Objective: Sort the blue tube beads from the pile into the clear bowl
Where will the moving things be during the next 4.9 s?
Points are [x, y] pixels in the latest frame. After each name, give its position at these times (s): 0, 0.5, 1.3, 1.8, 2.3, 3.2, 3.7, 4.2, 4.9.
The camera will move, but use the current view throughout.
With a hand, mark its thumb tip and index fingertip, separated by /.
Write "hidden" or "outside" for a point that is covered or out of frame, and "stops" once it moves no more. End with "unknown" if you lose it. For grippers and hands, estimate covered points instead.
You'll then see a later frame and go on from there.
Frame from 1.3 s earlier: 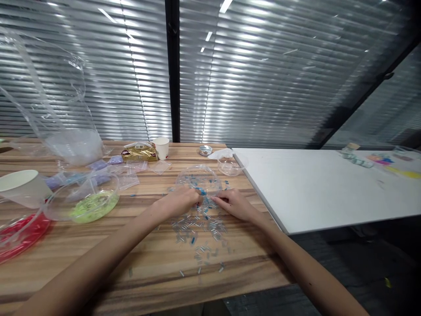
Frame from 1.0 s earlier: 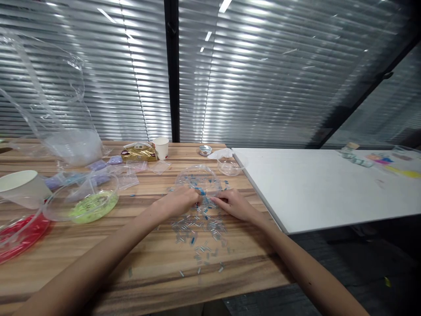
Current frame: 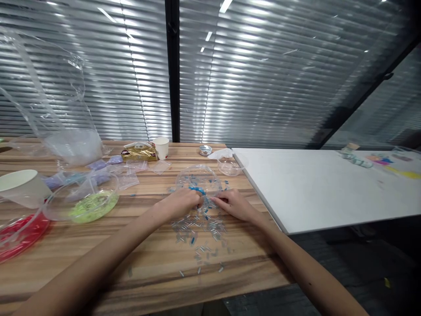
left hand: [192, 204]/[196, 210] [194, 205]/[197, 211] [197, 207]/[202, 210] [197, 207]/[203, 210] [197, 207]/[203, 210] [197, 206]/[203, 209] [197, 207]/[207, 207] [197, 208]/[207, 208] [198, 209]/[204, 211]

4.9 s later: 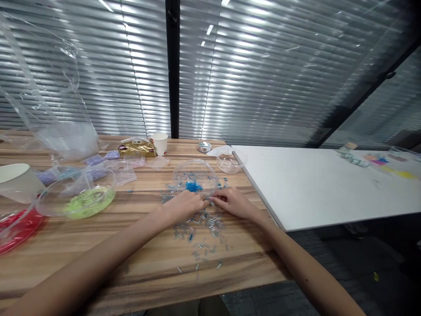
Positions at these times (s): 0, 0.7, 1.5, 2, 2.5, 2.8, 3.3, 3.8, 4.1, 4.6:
left hand: [196, 205]/[202, 208] [198, 206]/[202, 210] [200, 209]/[206, 212] [202, 209]/[207, 211] [201, 207]/[208, 212] [200, 208]/[205, 212] [202, 209]/[208, 213] [201, 211]/[211, 212] stops

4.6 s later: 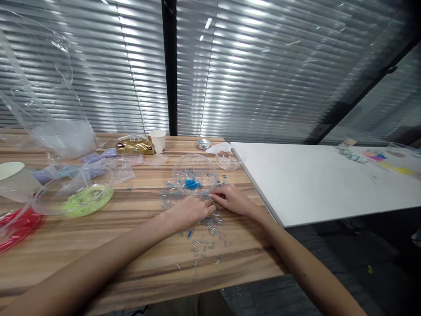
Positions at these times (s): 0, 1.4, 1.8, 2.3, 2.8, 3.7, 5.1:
clear plastic bowl with blue beads: [194, 173] [198, 168] [200, 166] stops
left hand: [201, 210]/[211, 210] [185, 187]/[190, 192] [188, 177]/[192, 185] [191, 190]/[195, 196] [189, 191]/[191, 196] [202, 153]/[201, 155] [191, 233]/[191, 232]
right hand: [210, 195]/[213, 204] [209, 194]/[218, 205] [210, 194]/[218, 205] [207, 199]/[203, 201] [196, 204]/[195, 202] [199, 202]/[196, 203] [202, 159]/[200, 160]

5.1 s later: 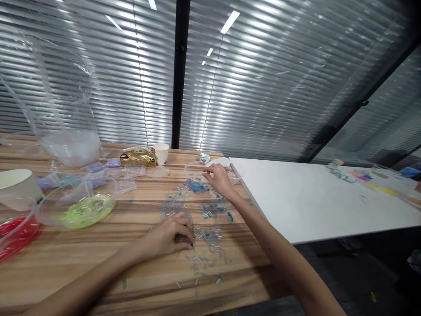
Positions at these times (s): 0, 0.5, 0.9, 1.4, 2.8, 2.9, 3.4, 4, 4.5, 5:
left hand: [192, 248]/[192, 248] [195, 238]/[194, 240] [198, 244]/[198, 250] [195, 243]/[196, 247] stops
right hand: [204, 173]/[202, 174] [208, 232]/[207, 233] [209, 236]/[207, 237] [208, 224]/[208, 229] [231, 218]/[226, 216] [231, 219]/[227, 215] [235, 217]/[231, 218] [233, 215]/[230, 219] [236, 215]/[230, 221] [239, 219]/[233, 221]

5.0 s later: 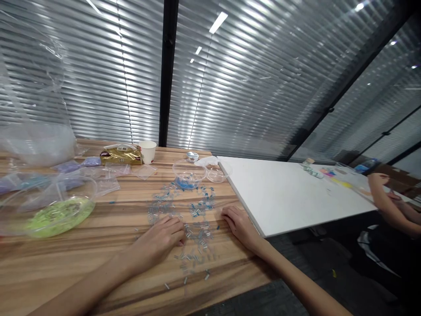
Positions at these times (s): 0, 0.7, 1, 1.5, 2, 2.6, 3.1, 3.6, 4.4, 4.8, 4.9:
clear plastic bowl with blue beads: [189, 176] [189, 176] [189, 176] [189, 176] [189, 176] [189, 176] [189, 176] [189, 176] [187, 177] [152, 181] [140, 197]
left hand: [185, 240]/[182, 246] [185, 241]/[182, 246] [184, 242]/[182, 246] [184, 241]/[181, 246] [185, 240]/[181, 245] [180, 230]/[181, 239] [175, 214]/[173, 216] [174, 189]/[176, 190] [185, 182]/[182, 181] [143, 200]/[142, 202] [126, 217]/[127, 220]
right hand: [226, 216]/[221, 218] [224, 209]/[216, 210] [221, 206]/[215, 207] [222, 206]/[217, 207] [223, 205]/[218, 208] [205, 171]/[202, 172] [207, 177]/[204, 176] [220, 205]/[221, 206] [224, 203]/[223, 206] stops

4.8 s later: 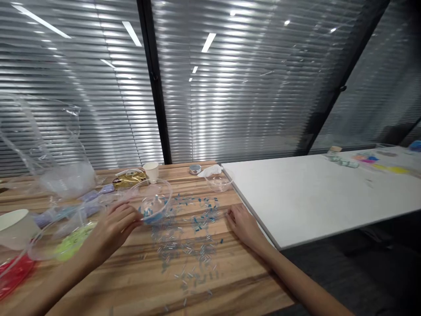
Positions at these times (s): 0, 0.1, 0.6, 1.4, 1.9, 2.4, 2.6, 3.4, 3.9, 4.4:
clear plastic bowl with blue beads: [151, 201] [141, 218] [131, 224] stops
left hand: [142, 220]/[142, 222] [128, 238]/[130, 240] [122, 248]/[128, 235] [223, 241]/[220, 240] [221, 240]/[219, 236] [219, 245]/[213, 237] [217, 244]/[213, 239] [185, 185]/[183, 188] [136, 197]/[136, 196] [126, 207]/[139, 204]
right hand: [230, 213]/[229, 217] [230, 213]/[229, 218] [229, 214]/[230, 219] [229, 213]/[228, 217] [229, 214]/[228, 217] [230, 213]/[229, 217] [230, 213]/[229, 218] [230, 213]/[229, 218] [230, 214]/[229, 219] [207, 206]/[208, 211]

